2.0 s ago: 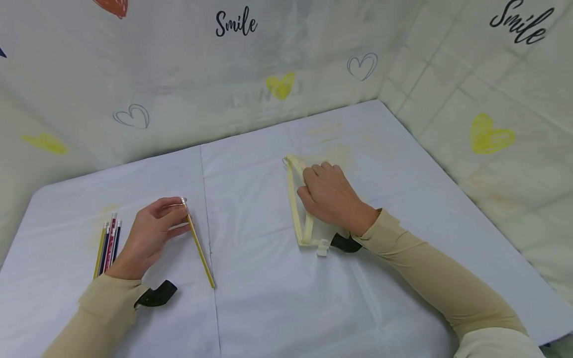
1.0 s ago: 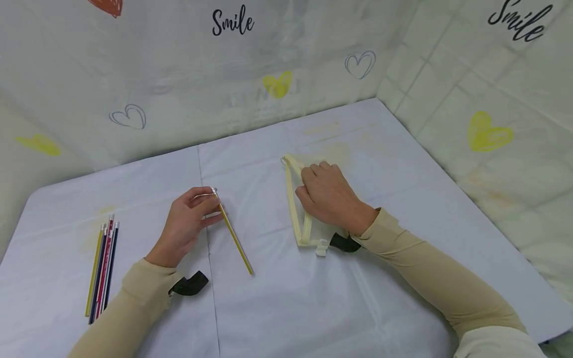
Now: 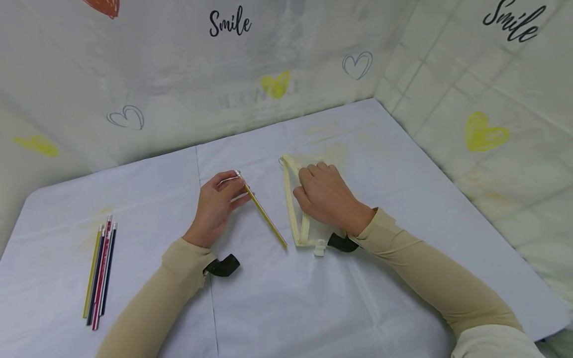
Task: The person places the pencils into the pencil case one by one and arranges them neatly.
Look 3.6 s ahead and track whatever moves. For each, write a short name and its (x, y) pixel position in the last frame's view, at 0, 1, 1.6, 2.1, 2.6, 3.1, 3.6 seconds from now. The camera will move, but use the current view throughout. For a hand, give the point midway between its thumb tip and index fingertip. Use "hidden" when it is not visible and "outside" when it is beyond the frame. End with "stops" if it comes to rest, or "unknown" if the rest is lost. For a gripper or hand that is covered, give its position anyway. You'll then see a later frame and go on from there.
yellow pencil: (263, 212) (291, 200) hidden hidden hidden hidden hidden
left hand: (249, 178) (287, 174) (294, 176) (260, 176) (221, 178) (193, 185) (152, 202)

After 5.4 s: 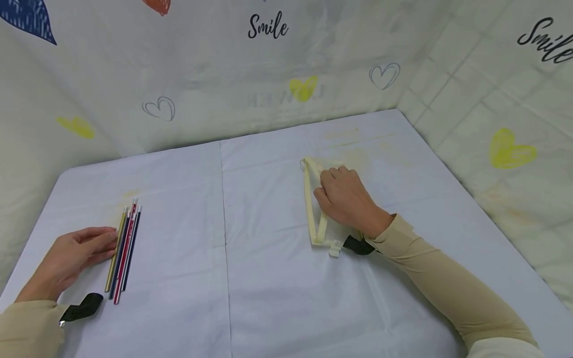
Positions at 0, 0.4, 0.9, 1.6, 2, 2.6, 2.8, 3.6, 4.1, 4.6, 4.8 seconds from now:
yellow pencil: (116, 250) (116, 250) (119, 252) (116, 246) (125, 242) (162, 230) (176, 225) (222, 211) (244, 199) (267, 192) (276, 190)
left hand: (123, 235) (129, 237) (128, 237) (120, 232) (129, 225) (163, 214) (175, 211) (213, 200) (233, 190) (257, 184) (265, 183)

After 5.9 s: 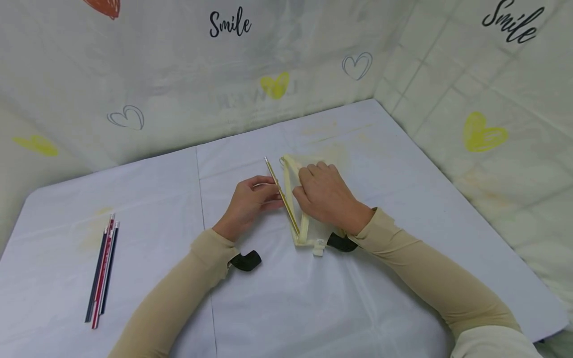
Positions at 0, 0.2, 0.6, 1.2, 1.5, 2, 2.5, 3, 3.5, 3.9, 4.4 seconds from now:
dark blue pencil: (96, 275) (96, 275) (96, 275) (96, 275) (96, 275) (96, 275) (96, 275) (96, 275) (96, 275) (56, 286) (56, 284)
left hand: (285, 186) (292, 189) (301, 192) (299, 192) (269, 189) (202, 191) (152, 206) (123, 225) (110, 238) (105, 241) (101, 245)

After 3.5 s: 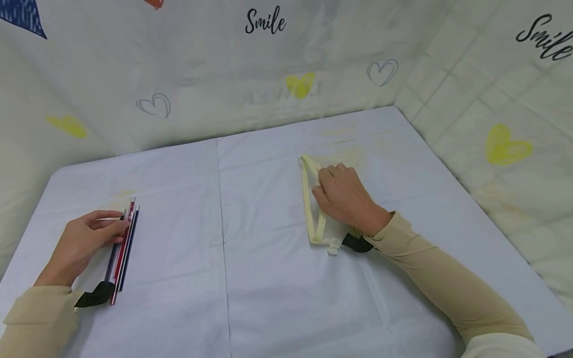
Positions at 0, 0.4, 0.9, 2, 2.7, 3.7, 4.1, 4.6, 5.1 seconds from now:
dark blue pencil: (113, 255) (112, 254) (111, 253) (113, 252) (122, 250) (204, 222) (233, 210) (258, 202) (275, 196)
left hand: (134, 221) (129, 223) (124, 226) (119, 231) (125, 219) (180, 200) (197, 192) (218, 186) (241, 182)

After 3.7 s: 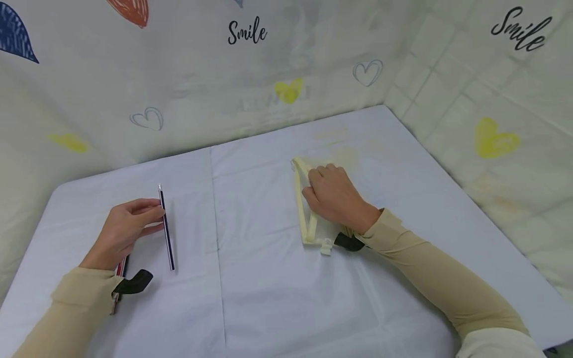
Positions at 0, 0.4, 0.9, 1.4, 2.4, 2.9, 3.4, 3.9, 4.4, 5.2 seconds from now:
dark blue pencil: (167, 228) (186, 219) (207, 213) (230, 206) (273, 199) (293, 198) (302, 194) (305, 195) hidden hidden
left hand: (171, 208) (188, 199) (207, 192) (230, 188) (272, 180) (291, 180) (306, 183) (310, 186) (299, 185) (222, 187)

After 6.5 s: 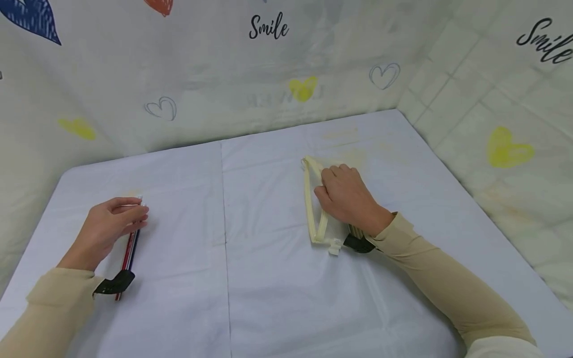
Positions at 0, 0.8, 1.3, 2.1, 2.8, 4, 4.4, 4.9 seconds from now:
red and white striped pencil: (131, 243) (131, 243) (131, 243) (128, 236) (131, 239) (148, 230) (173, 222) (210, 210)
left hand: (153, 207) (140, 215) (135, 220) (138, 226) (139, 228) (154, 215) (172, 211) (200, 204)

